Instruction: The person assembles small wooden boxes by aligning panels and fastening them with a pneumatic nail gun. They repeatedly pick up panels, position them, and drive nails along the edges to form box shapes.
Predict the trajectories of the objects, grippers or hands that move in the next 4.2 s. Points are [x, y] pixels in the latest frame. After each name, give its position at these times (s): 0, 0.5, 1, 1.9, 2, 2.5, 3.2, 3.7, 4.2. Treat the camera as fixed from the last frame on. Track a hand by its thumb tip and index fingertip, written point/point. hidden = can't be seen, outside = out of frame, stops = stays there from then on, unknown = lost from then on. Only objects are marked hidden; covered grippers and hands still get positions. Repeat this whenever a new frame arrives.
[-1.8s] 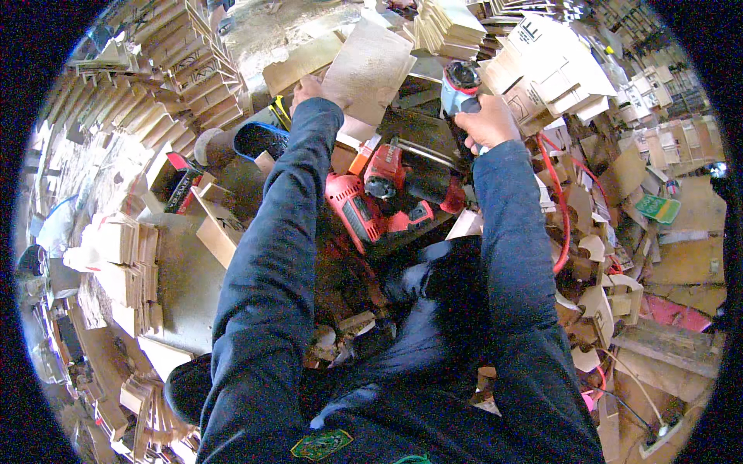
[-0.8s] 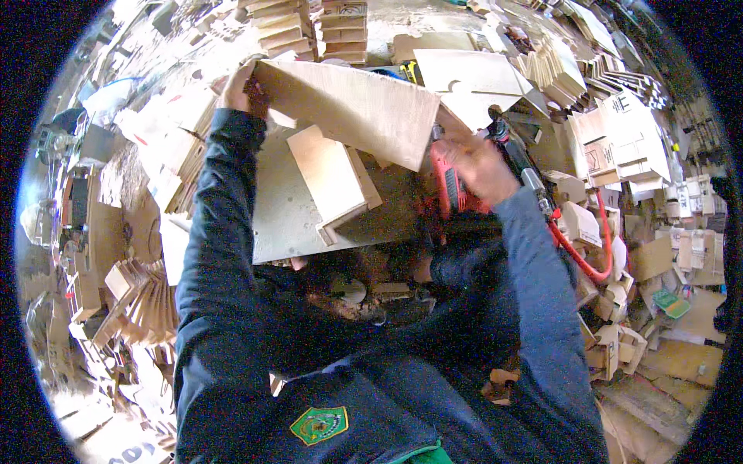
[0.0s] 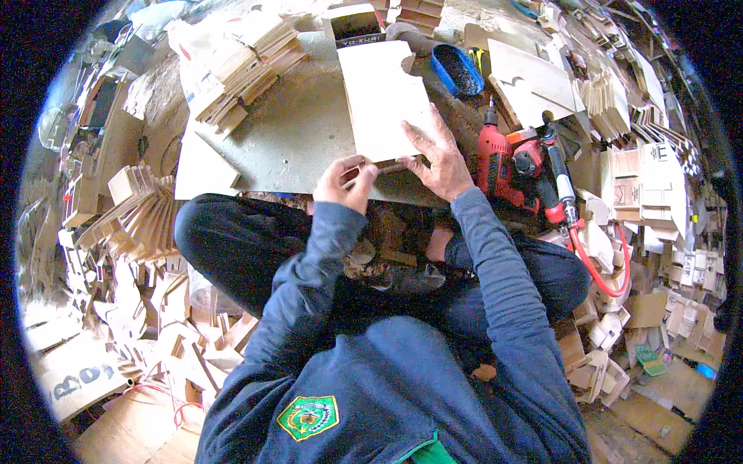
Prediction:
notched plywood panel: [385, 102] [387, 101] [385, 99] [387, 99] [387, 100] [391, 103] [394, 106] [396, 117] [396, 122]
partly assembled plywood box: [383, 166] [373, 167] [369, 164] [354, 164] [353, 165] [352, 158] [345, 113] [365, 131] [377, 139]
red air hose: [613, 291] [613, 291] [613, 291] [613, 291] [613, 291] [613, 291] [613, 291] [611, 246] [613, 248]
left hand: [369, 165]/[354, 153] [367, 173]/[355, 161] [366, 170]/[357, 161] [373, 138]/[374, 142] [373, 140]/[375, 143] [376, 142]/[372, 148] [391, 148]/[388, 154] [396, 149]/[386, 158] [400, 151]/[388, 162]
right hand: [400, 162]/[406, 120] [398, 157]/[393, 128] [400, 157]/[394, 128] [408, 156]/[397, 130] [408, 156]/[398, 130] [490, 142]/[497, 110] [558, 180]/[562, 144] [554, 166]/[569, 146] [554, 164]/[566, 148]

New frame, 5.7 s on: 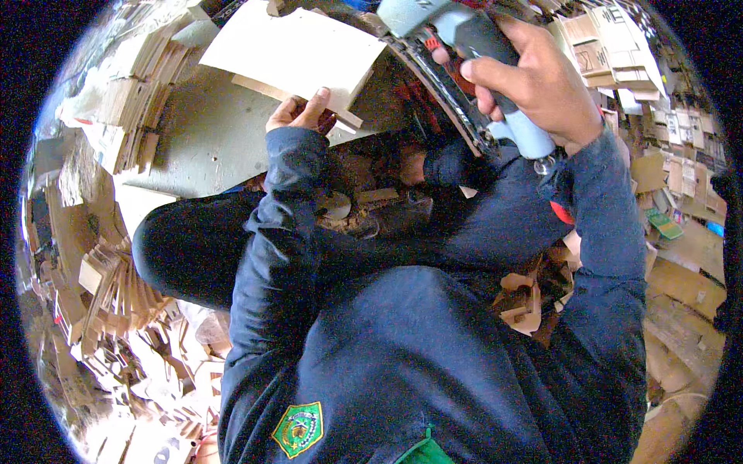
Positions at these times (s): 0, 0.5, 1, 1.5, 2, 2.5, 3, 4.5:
gray pneumatic nail gun: [464, 52] [506, 53] [443, 61] [435, 67] [419, 84] [402, 94] [467, 38] [459, 54]
notched plywood panel: [296, 56] [295, 54] [285, 52] [287, 54] [279, 50] [277, 56] [295, 53] hidden
partly assembled plywood box: [276, 93] [341, 114] [280, 93] [275, 91] [266, 91] [263, 91] [268, 90] [227, 90]
red air hose: [562, 213] [621, 133] [615, 140] [609, 134] [602, 134] [600, 140] hidden [618, 141]
left hand: [324, 91]/[322, 105] [317, 89]/[314, 104] [316, 87]/[315, 102] [321, 88]/[318, 103] [322, 87]/[323, 103] [325, 90]/[325, 102] [322, 82]/[304, 82] [278, 135]/[282, 82]
right hand: [462, 64]/[450, 46] [461, 56]/[438, 32] [430, 81]/[417, 71] [433, 79]/[419, 61] [425, 111]/[411, 93] [415, 121]/[396, 100] [467, 53]/[459, 20] [278, 69]/[286, 48]

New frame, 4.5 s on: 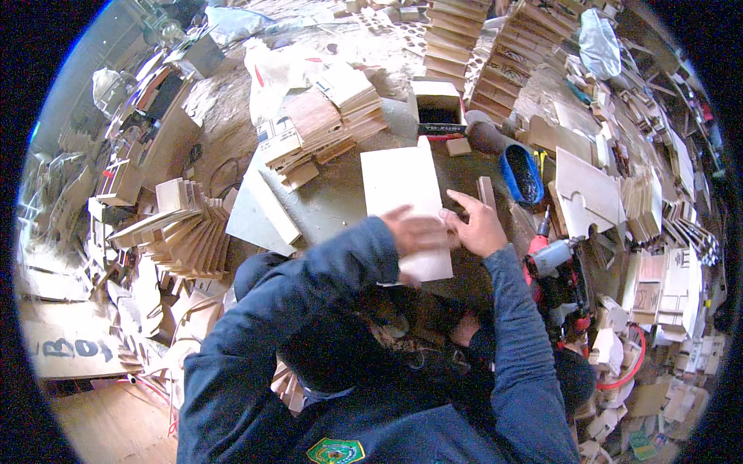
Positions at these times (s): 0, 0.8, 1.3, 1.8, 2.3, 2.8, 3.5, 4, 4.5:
gray pneumatic nail gun: [561, 273] [561, 273] [561, 273] [561, 273] [561, 273] [561, 273] [561, 273] [553, 264] [560, 291]
partly assembled plywood box: [404, 203] [418, 213] [418, 213] [418, 213] [424, 217] [421, 202] [427, 205] [422, 201] [421, 200]
small square plywood panel: [311, 114] [290, 113] [396, 302] [448, 279] [439, 267] [438, 271] [448, 275] hidden hidden
left hand: [411, 262]/[439, 227] [280, 123]/[269, 117] [356, 273]/[373, 261] [391, 271]/[374, 235] [410, 267]/[400, 213] [440, 267]/[461, 247] [436, 268]/[458, 252] [441, 267]/[465, 251] [452, 270]/[470, 251]
right hand: [443, 215]/[454, 197] [457, 222]/[468, 200] [438, 297]/[425, 280] [469, 290]/[465, 264] [454, 278]/[455, 247] [445, 274]/[448, 248] [464, 271]/[472, 253] [538, 276]/[566, 243] [547, 302]/[550, 294]

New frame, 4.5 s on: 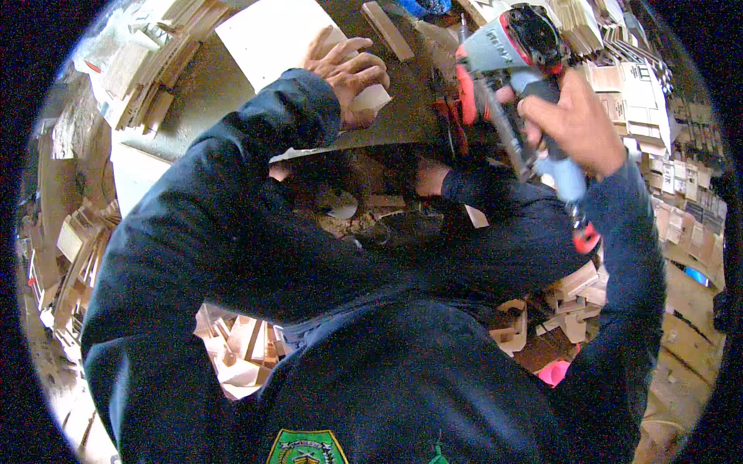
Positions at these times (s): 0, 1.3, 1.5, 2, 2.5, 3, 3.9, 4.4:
gray pneumatic nail gun: [525, 87] [457, 125] [408, 139] [394, 146] [395, 149] [474, 40] [499, 68] [438, 94]
partly assembled plywood box: [296, 52] [329, 101] [327, 123] [327, 121] [325, 105] [315, 78] [345, 45] [358, 43]
red air hose: hidden hidden [604, 182] [602, 181] [618, 177] [629, 175] hidden hidden
left hand: [370, 112]/[383, 82] [368, 108]/[395, 65] [378, 91]/[398, 55] [376, 68]/[392, 45] [315, 53]/[322, 37] [283, 87]/[231, 82] [416, 79]/[338, 86] [412, 83]/[357, 85]
right hand: [514, 102]/[511, 96] [463, 150]/[439, 112] [412, 161]/[400, 153] [394, 165]/[389, 164] [397, 161]/[392, 160] [486, 68]/[493, 31] [500, 82]/[485, 64] [450, 123]/[435, 87]

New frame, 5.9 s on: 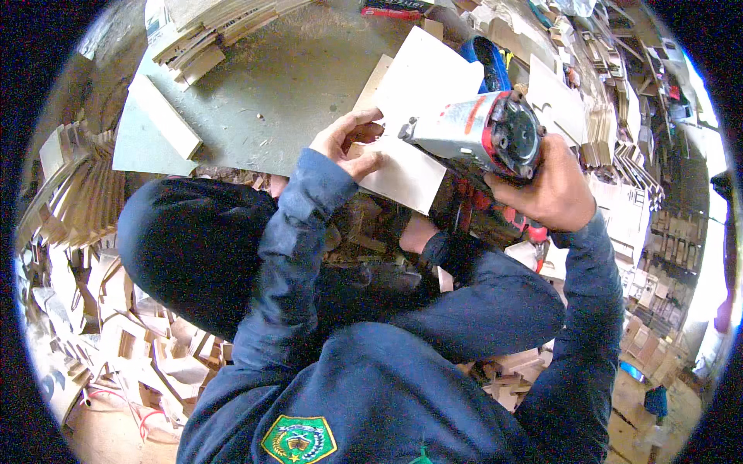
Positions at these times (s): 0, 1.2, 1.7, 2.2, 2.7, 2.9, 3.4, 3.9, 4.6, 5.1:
gray pneumatic nail gun: [482, 139] [496, 144] [517, 158] [512, 152] [477, 167] [474, 167] [490, 178] stops
notched plywood panel: [374, 84] [368, 78] [371, 80] [454, 93] [429, 85] [427, 79] [424, 55] [367, 68] [387, 69] [391, 67]
partly assembled plywood box: [416, 110] [411, 100] [416, 105] [402, 73] [357, 72] [367, 65] [391, 61] [360, 77] [369, 76] [373, 75]
small square plywood panel: hidden hidden hidden [406, 189] [356, 215] [347, 201] [356, 128] [364, 151] hidden hidden
red air hose: hidden hidden hidden [579, 292] [547, 278] [540, 267] [554, 275] stops
left hand: [385, 158]/[378, 114] [384, 164]/[355, 105] [388, 140]/[381, 121] [303, 90]/[326, 90] [293, 125]/[313, 121] [317, 111]/[336, 109] [335, 105]/[353, 102] [349, 152]/[325, 126] [384, 149]/[363, 124] [383, 146]/[371, 123]
right hand: [487, 201]/[499, 149] [492, 184]/[499, 136] [519, 186]/[524, 141] [511, 177]/[520, 150] [461, 165]/[468, 139] [439, 159]/[445, 133] [432, 138]/[450, 93] [378, 149]/[373, 111] [394, 152]/[400, 113] [398, 149]/[397, 118]

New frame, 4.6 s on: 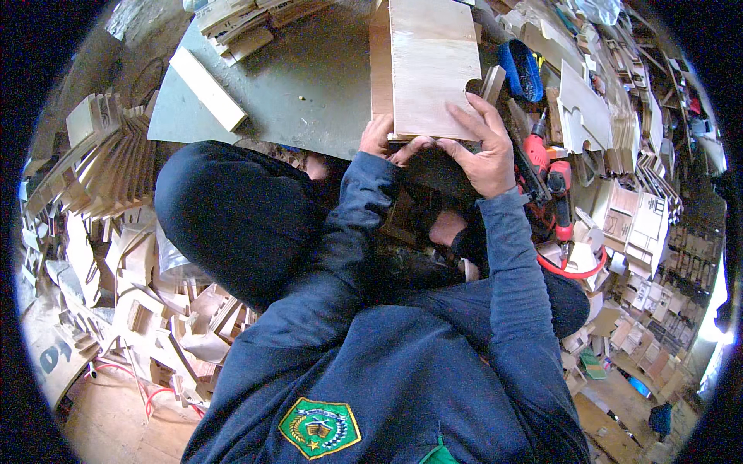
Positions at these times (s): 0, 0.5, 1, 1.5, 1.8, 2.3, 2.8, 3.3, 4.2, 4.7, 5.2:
gray pneumatic nail gun: [528, 180] [528, 180] [528, 180] [528, 180] [528, 180] [528, 180] [509, 174] [571, 183] [533, 165] [532, 164] [576, 171]
notched plywood panel: [435, 67] [438, 66] [439, 66] [437, 66] [437, 65] [451, 76] [453, 71] [479, 84] [492, 89] stops
partly assembled plywood box: [420, 72] [423, 71] [424, 69] [422, 69] [424, 69] [440, 81] [439, 76] [455, 85] [467, 93] stops
left hand: [428, 143]/[407, 118] [426, 140]/[414, 118] [429, 139]/[402, 116] [432, 138]/[402, 117] [431, 131]/[407, 115] [447, 124]/[425, 109] [458, 120]/[430, 110] [489, 131]/[455, 118] [495, 134]/[462, 120] [497, 133]/[461, 113] [502, 134]/[468, 116]
right hand: [439, 146]/[447, 108] [443, 143]/[444, 113] [443, 141]/[442, 114] [445, 141]/[441, 114] [444, 140]/[441, 112] [488, 202]/[508, 165] [493, 188]/[499, 157] [570, 205]/[556, 188] [533, 186]/[525, 172] [531, 187]/[523, 170] [575, 187]/[567, 176]

